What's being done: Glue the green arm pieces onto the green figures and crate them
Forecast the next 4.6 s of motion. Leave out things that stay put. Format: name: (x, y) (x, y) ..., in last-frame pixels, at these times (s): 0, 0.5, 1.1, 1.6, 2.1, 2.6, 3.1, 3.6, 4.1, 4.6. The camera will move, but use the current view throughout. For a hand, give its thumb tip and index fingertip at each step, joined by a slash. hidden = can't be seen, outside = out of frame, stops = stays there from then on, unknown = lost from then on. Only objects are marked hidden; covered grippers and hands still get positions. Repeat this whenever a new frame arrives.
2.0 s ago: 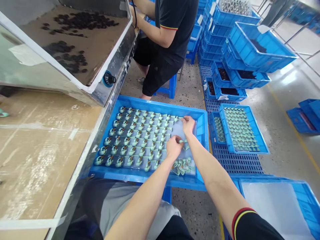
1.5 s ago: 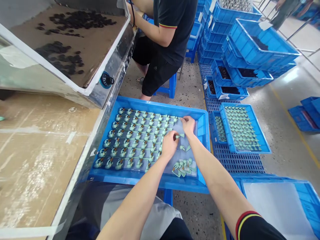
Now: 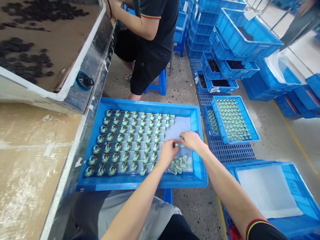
assembled green figure with legs: (180, 141) (171, 129) (173, 128) (171, 129) (171, 129) (171, 129) hidden hidden hidden hidden
assembled green figure with legs: hidden hidden hidden (185, 152) (168, 146) (173, 143) (172, 136) stops
left hand: (181, 145)/(177, 143) (164, 143)/(168, 141) (179, 166)/(176, 160) (184, 163)/(181, 158) (170, 156)/(166, 152) (171, 151)/(166, 147) (175, 164)/(171, 159) (181, 166)/(178, 160) (174, 160)/(169, 155) (175, 156)/(170, 152)
right hand: (177, 139)/(179, 136) (169, 131)/(171, 128) (173, 134)/(174, 129) (182, 152)/(182, 147) (169, 153)/(168, 148) (173, 145)/(174, 140) (171, 140)/(172, 135) (186, 166)/(186, 161) (176, 153)/(167, 151) (177, 154)/(178, 148)

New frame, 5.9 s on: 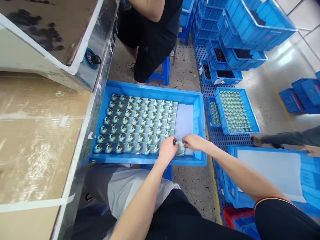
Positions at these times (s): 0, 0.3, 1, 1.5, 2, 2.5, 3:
assembled green figure with legs: hidden hidden (176, 149) (176, 149) (174, 151) (167, 147) (167, 148)
left hand: (179, 145)/(176, 142) (172, 142)/(170, 140) (166, 148)/(162, 146) (166, 147)/(162, 145) (159, 146)/(157, 147) (166, 153)/(162, 150) (166, 153)/(162, 150)
right hand: (181, 148)/(182, 144) (175, 143)/(176, 140) (169, 141)/(171, 138) (179, 153)/(180, 148) (174, 150)/(175, 145) (168, 150)/(169, 146) (167, 150)/(169, 147)

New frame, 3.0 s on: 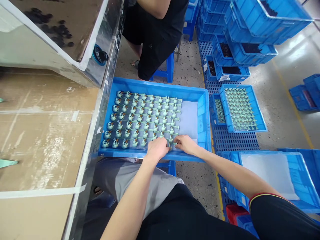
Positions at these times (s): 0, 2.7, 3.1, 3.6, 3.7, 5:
assembled green figure with legs: hidden hidden (193, 118) (186, 102) stops

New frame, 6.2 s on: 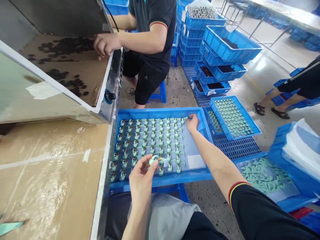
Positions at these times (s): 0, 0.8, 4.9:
assembled green figure with legs: (157, 161) (177, 142) hidden
left hand: (157, 160)/(152, 156) (182, 145)/(175, 140) unknown
right hand: (186, 114)/(189, 113) (179, 138)/(181, 138) unknown

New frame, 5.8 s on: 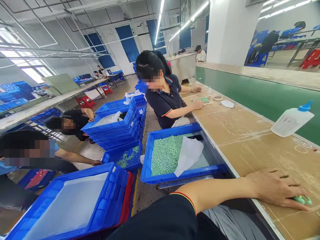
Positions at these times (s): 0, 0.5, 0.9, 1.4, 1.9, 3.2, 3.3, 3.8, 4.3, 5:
green figure with looped arms and yellow piece: (301, 200) (294, 192) (284, 175) (306, 170) outside outside outside outside outside outside
left hand: (302, 208)/(306, 195) (298, 202)/(305, 191) (282, 172)/(295, 178) (314, 172)/(307, 164) outside outside outside outside outside outside

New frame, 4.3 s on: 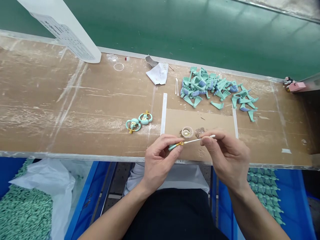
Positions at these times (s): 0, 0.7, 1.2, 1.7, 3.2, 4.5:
green figure with looped arms and yellow piece: (175, 145) (176, 146) (179, 145) (179, 145) (179, 147) (181, 149)
right hand: (204, 138)/(200, 141) (197, 140)/(198, 147) (202, 139)/(201, 145) (201, 139)/(200, 145) (201, 142)/(202, 148) (205, 143)/(205, 151)

